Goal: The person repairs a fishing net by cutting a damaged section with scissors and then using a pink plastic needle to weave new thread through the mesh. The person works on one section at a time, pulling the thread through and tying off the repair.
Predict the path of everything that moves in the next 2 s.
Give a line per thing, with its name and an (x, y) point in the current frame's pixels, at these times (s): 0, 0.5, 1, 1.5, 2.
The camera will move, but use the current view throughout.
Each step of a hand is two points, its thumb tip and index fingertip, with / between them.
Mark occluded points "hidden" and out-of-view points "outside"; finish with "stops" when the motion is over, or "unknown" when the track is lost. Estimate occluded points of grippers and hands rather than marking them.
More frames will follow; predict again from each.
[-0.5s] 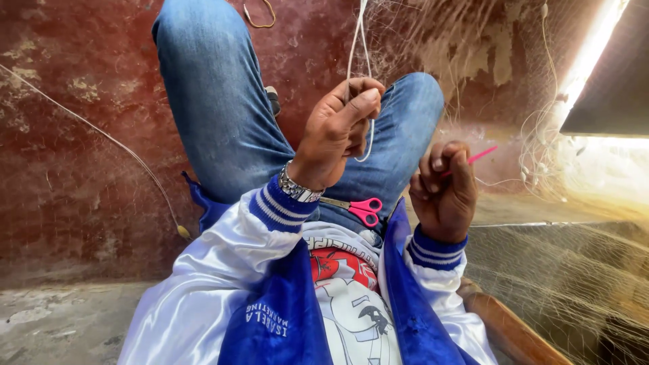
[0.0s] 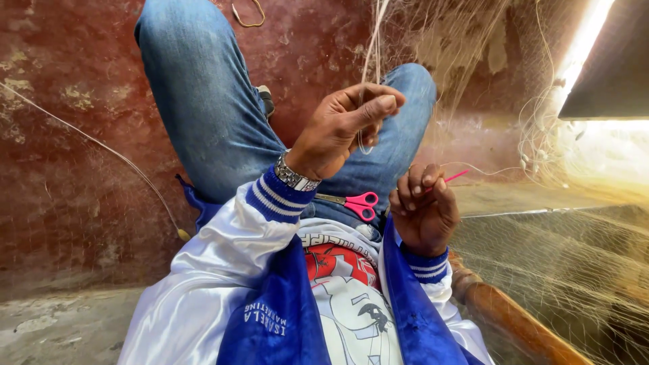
pink plastic netting needle: (443, 181) (413, 176) (475, 125) (404, 73) (378, 130)
fishing net with white edge cord: (372, 71) (352, 70) (321, 69) (325, 72) (343, 78)
left hand: (390, 99)/(395, 94) (356, 103)/(359, 103) (338, 111)/(341, 114) (346, 123)/(343, 124) (360, 122)/(363, 129)
right hand: (442, 182)/(429, 183) (415, 176)/(402, 181) (482, 128)/(480, 119) (404, 64)/(390, 74) (359, 138)/(361, 125)

